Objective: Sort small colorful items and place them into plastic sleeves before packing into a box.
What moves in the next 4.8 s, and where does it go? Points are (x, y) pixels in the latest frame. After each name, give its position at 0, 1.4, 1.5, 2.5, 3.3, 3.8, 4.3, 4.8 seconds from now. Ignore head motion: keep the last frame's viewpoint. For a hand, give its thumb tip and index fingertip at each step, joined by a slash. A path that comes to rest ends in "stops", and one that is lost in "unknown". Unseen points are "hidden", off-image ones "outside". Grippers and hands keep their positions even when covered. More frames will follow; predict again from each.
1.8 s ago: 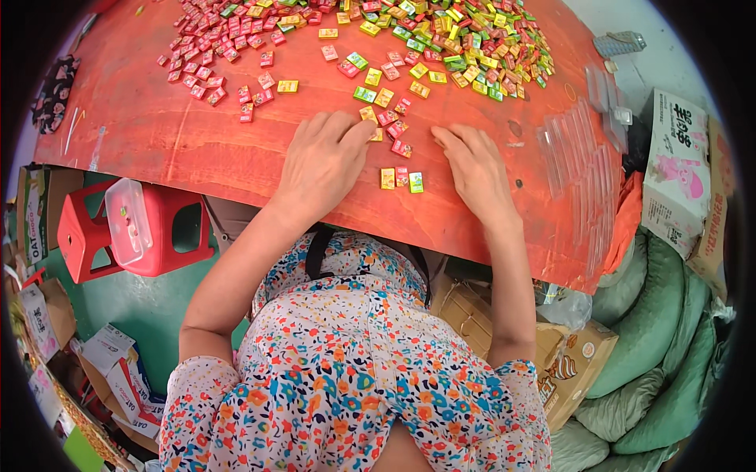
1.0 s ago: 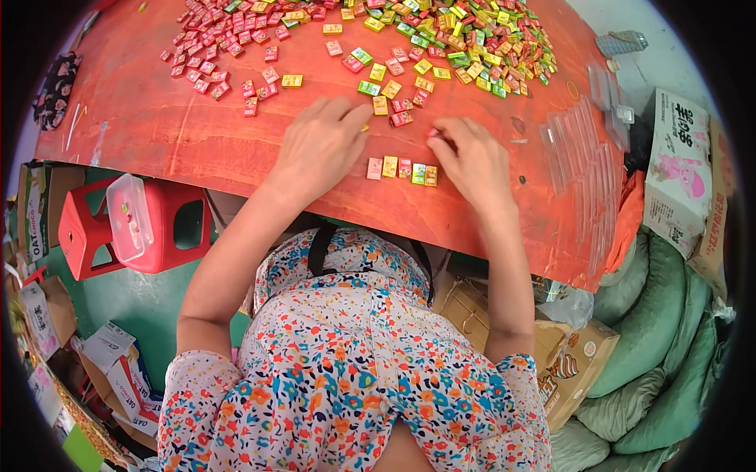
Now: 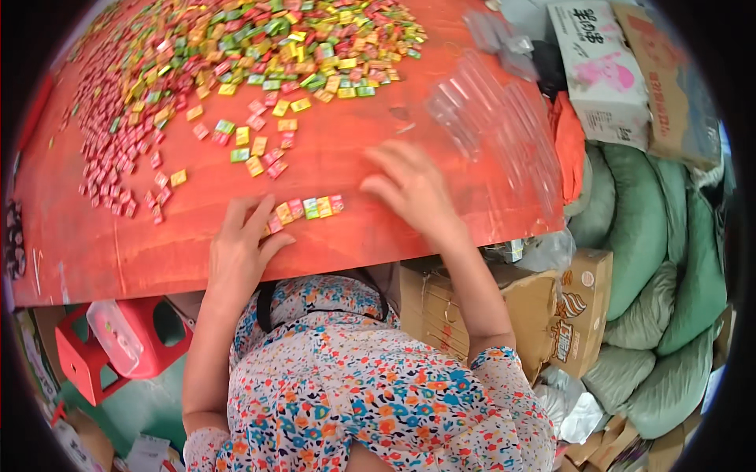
row of colorful candies: (304, 209) (304, 209) (304, 209) (420, 222) (414, 223) (413, 226) (417, 224) (408, 223)
clear plastic sleeve: hidden (444, 213) (444, 213) (444, 213) (417, 234) (416, 238) (402, 226) (402, 226)
left hand: (284, 236)/(267, 196) (289, 233)/(276, 190) (290, 232)/(279, 189) (400, 218)/(411, 203) (390, 279)/(402, 207) unknown
right hand: (369, 182)/(372, 149) (365, 211)/(362, 168) (357, 218)/(350, 176) (421, 240)/(429, 219) (398, 261)/(420, 206) (403, 267)/(420, 212) (411, 255)/(425, 208) (297, 147)/(292, 107)

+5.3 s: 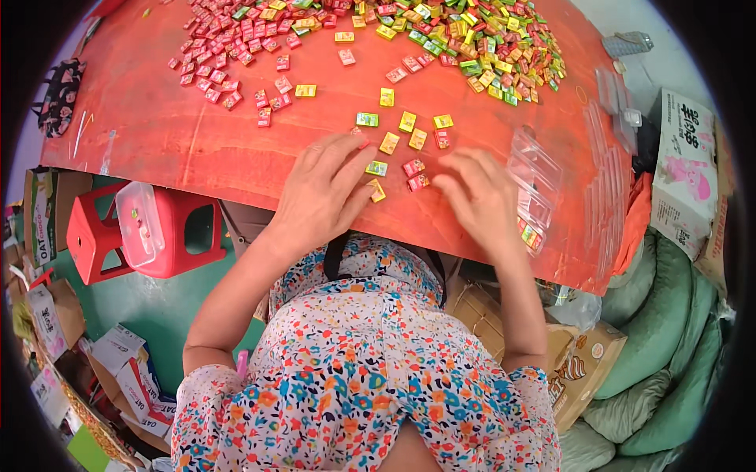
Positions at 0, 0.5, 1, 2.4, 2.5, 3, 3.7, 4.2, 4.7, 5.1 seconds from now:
row of colorful candies: hidden hidden (377, 191) (389, 192) (388, 192) (391, 179) (387, 171) stops
green wrapped candy: (367, 119) (367, 119) (367, 119) (367, 119) (367, 119) (367, 119) (351, 151) (341, 173) (335, 169) (326, 92)
left hand: (370, 194)/(372, 150) (355, 179)/(372, 157) (345, 189)/(358, 167) (352, 201)/(364, 177) (360, 206)/(368, 172) (391, 198)/(387, 160) (357, 122)/(361, 108) (355, 189)/(338, 162) (347, 179)/(334, 151) (356, 153)/(349, 127)
right hand: (433, 181)/(443, 157) (421, 131)/(424, 96) (419, 195)/(420, 171) (419, 195)/(416, 174) (419, 197)/(417, 175) (418, 190)/(417, 168) (410, 131)/(406, 111) (443, 178)/(440, 156) stops

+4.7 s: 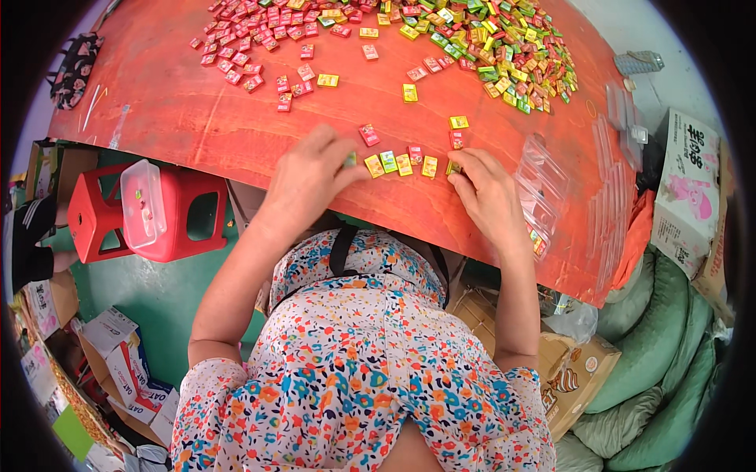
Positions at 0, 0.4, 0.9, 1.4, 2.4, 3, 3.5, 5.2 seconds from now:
row of colorful candies: (403, 164) (403, 164) (403, 165) (426, 176) (408, 175) (540, 208) stops
green wrapped candy: (350, 159) (348, 83) stops
left hand: (361, 171)/(350, 142) (372, 145)/(367, 120) (374, 183)/(373, 136) (415, 192)/(420, 162) (386, 183)/(389, 161) (514, 207)/(522, 187) (492, 244)/(524, 187) (379, 170)/(378, 114)
right hand: (454, 176)/(454, 154) (452, 177)/(452, 155) (441, 183)/(441, 153) (435, 188)/(435, 156) (418, 191)/(421, 167) (531, 222)/(539, 203) (519, 230)/(537, 200) (467, 137)/(464, 115)

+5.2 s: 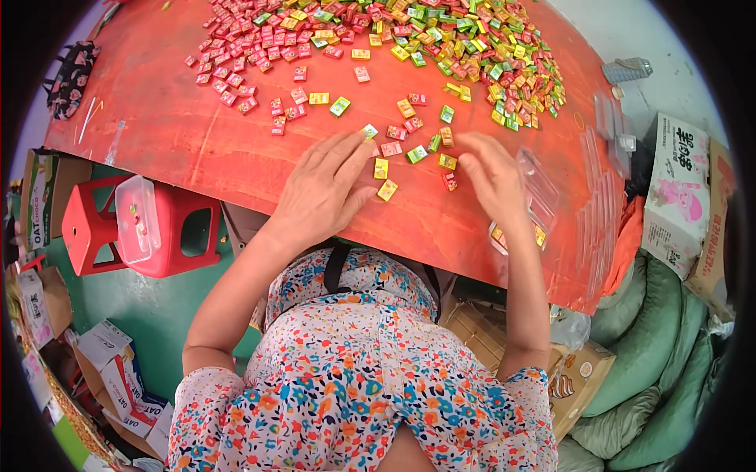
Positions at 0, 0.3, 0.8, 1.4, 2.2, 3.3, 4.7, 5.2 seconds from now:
left hand: (370, 193)/(368, 138) (362, 172)/(389, 143) (367, 182)/(379, 159) (384, 199)/(388, 171) (376, 201)/(370, 180) (375, 206)/(357, 183) (358, 79)/(349, 70) (418, 97)/(416, 87)
right hand: (456, 158)/(453, 136) (409, 202)/(415, 178) (385, 209)/(405, 181) (451, 200)/(452, 179) (402, 205)/(411, 179) (424, 209)/(432, 192) (439, 195)/(448, 168) (441, 197)/(448, 172)

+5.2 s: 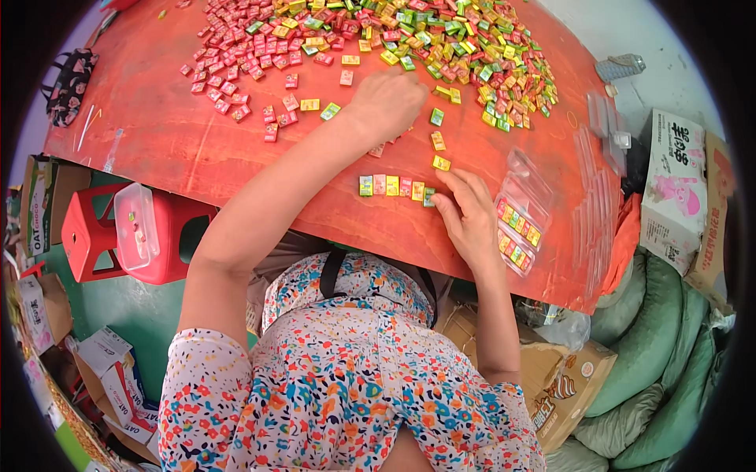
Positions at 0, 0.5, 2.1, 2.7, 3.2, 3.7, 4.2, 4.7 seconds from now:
row of colorful candies: (393, 186) (392, 184) (521, 201) (514, 196) (528, 201) stops
row of colorful candies: hidden hidden hidden hidden hidden hidden (374, 177) (391, 184)
left hand: (410, 100)/(408, 90) (357, 186)/(346, 174) (493, 226)/(517, 175) (491, 232)/(509, 174) (399, 163)/(393, 96) (371, 197)/(363, 136) (359, 190)/(361, 161) (384, 201)/(383, 172)
right hand: (434, 198)/(441, 173) (421, 211)/(426, 173) (523, 225)/(539, 202) (508, 232)/(531, 200) (422, 175)/(440, 132) (427, 159)/(431, 133) (418, 185)/(427, 156) (420, 189)/(430, 161)

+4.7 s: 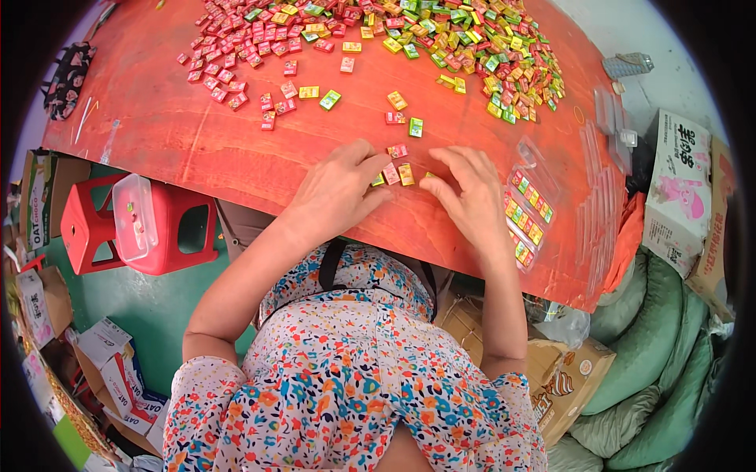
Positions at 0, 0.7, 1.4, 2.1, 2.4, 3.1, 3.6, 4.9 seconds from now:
row of colorful candies: (392, 175) (393, 174) (402, 176) (398, 176) (395, 174) (506, 183) (534, 168) (536, 175)
left hand: (385, 192)/(384, 162) (373, 189)/(376, 155) (388, 167)/(389, 144) (359, 198)/(350, 174) (374, 198)/(371, 156) (489, 183)/(489, 165) (515, 169)/(520, 150) (479, 216)/(475, 191)
right hand: (422, 180)/(433, 152) (430, 190)/(427, 162) (423, 176)/(435, 147) (439, 186)/(435, 160) (425, 192)/(426, 154) (508, 197)/(519, 179) (538, 186)/(548, 171) (533, 247)/(543, 242)

